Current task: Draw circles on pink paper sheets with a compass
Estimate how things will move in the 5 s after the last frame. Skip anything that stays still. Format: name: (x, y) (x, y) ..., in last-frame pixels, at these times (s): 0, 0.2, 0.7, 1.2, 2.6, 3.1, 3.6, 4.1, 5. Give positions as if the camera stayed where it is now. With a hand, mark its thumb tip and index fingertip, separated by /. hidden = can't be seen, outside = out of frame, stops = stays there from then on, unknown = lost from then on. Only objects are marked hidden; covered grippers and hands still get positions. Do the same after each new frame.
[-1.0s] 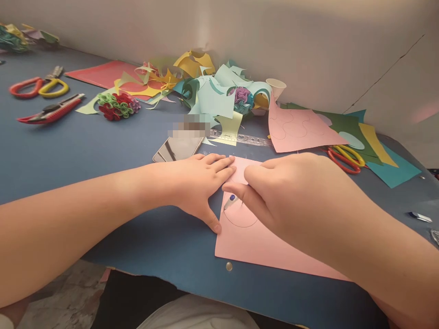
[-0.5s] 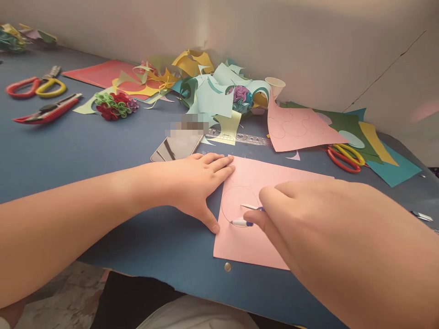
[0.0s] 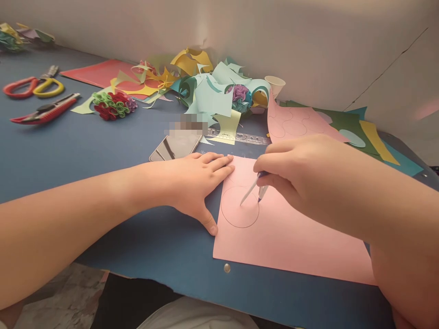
white and blue drawing compass: (247, 194) (246, 187) (229, 203) (238, 216) (276, 173) (296, 154) (292, 155) stops
left hand: (219, 235)/(234, 165) (226, 235)/(236, 166) (222, 233)/(235, 167) (223, 230)/(235, 168) (222, 228)/(233, 166) (221, 226)/(233, 166) stops

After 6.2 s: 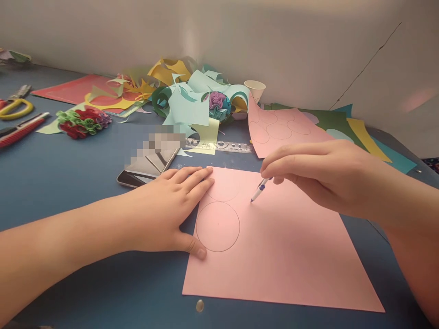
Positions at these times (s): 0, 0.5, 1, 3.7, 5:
white and blue drawing compass: (262, 186) (263, 165) (275, 193) (282, 179) hidden
left hand: (209, 254)/(212, 180) (207, 252)/(212, 180) (209, 253)/(212, 180) (205, 254)/(212, 179) (212, 226)/(212, 180)
right hand: (291, 169)/(270, 185) (288, 156)/(273, 164) (279, 187)/(317, 207) (292, 179)/(323, 195) unknown

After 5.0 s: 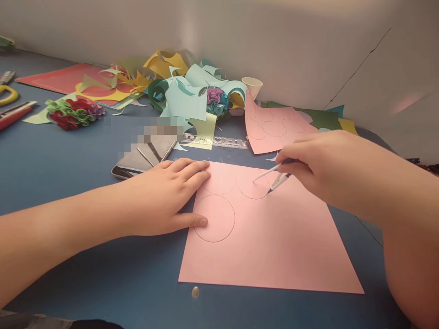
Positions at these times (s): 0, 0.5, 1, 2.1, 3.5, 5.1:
white and blue drawing compass: hidden hidden hidden (254, 160) (270, 182) (276, 171)
left hand: (208, 218)/(209, 174) (208, 219)/(209, 175) (207, 220)/(213, 177) (207, 219)/(217, 182) stops

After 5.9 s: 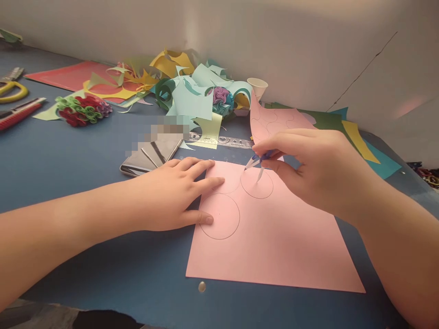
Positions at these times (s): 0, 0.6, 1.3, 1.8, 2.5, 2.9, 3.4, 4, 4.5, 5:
white and blue drawing compass: (258, 163) (259, 171) (280, 180) (262, 165) (264, 182) (282, 169) (258, 165) (276, 176) (278, 193) (273, 195)
left hand: (213, 216)/(222, 181) (212, 217)/(222, 182) (212, 215)/(222, 181) (212, 217)/(222, 181) (213, 216)/(222, 182) (212, 216)/(222, 181) (212, 216)/(222, 181) (212, 216)/(222, 182) (213, 219)/(225, 180) (239, 206)/(234, 200)
right hand: (273, 155)/(254, 157) (276, 163)/(261, 164) (272, 170)/(301, 181) (259, 152)/(304, 172) (267, 174)/(313, 188) (284, 155)/(296, 167) (267, 151)/(256, 168) (295, 163)/(282, 172) (308, 179)/(294, 176) (291, 184)/(281, 186)

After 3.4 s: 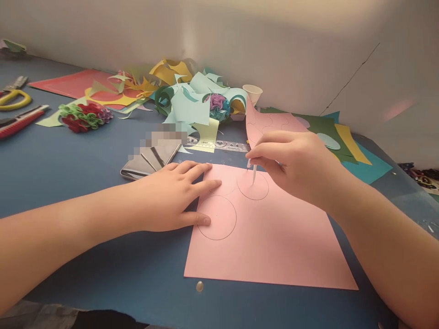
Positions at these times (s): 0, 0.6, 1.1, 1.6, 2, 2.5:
white and blue drawing compass: (252, 167) (268, 178) (270, 193) (267, 196) (269, 195) (269, 191)
left hand: (210, 217)/(219, 184) (210, 217)/(219, 184) (210, 220)/(222, 182) (235, 207)/(230, 201) (235, 213)/(234, 203) (226, 226)/(232, 215)
right hand: (260, 154)/(251, 171) (286, 165)/(274, 173) (297, 180)/(283, 178) (283, 185)/(274, 187) (284, 184)/(276, 185) (282, 179)/(276, 183)

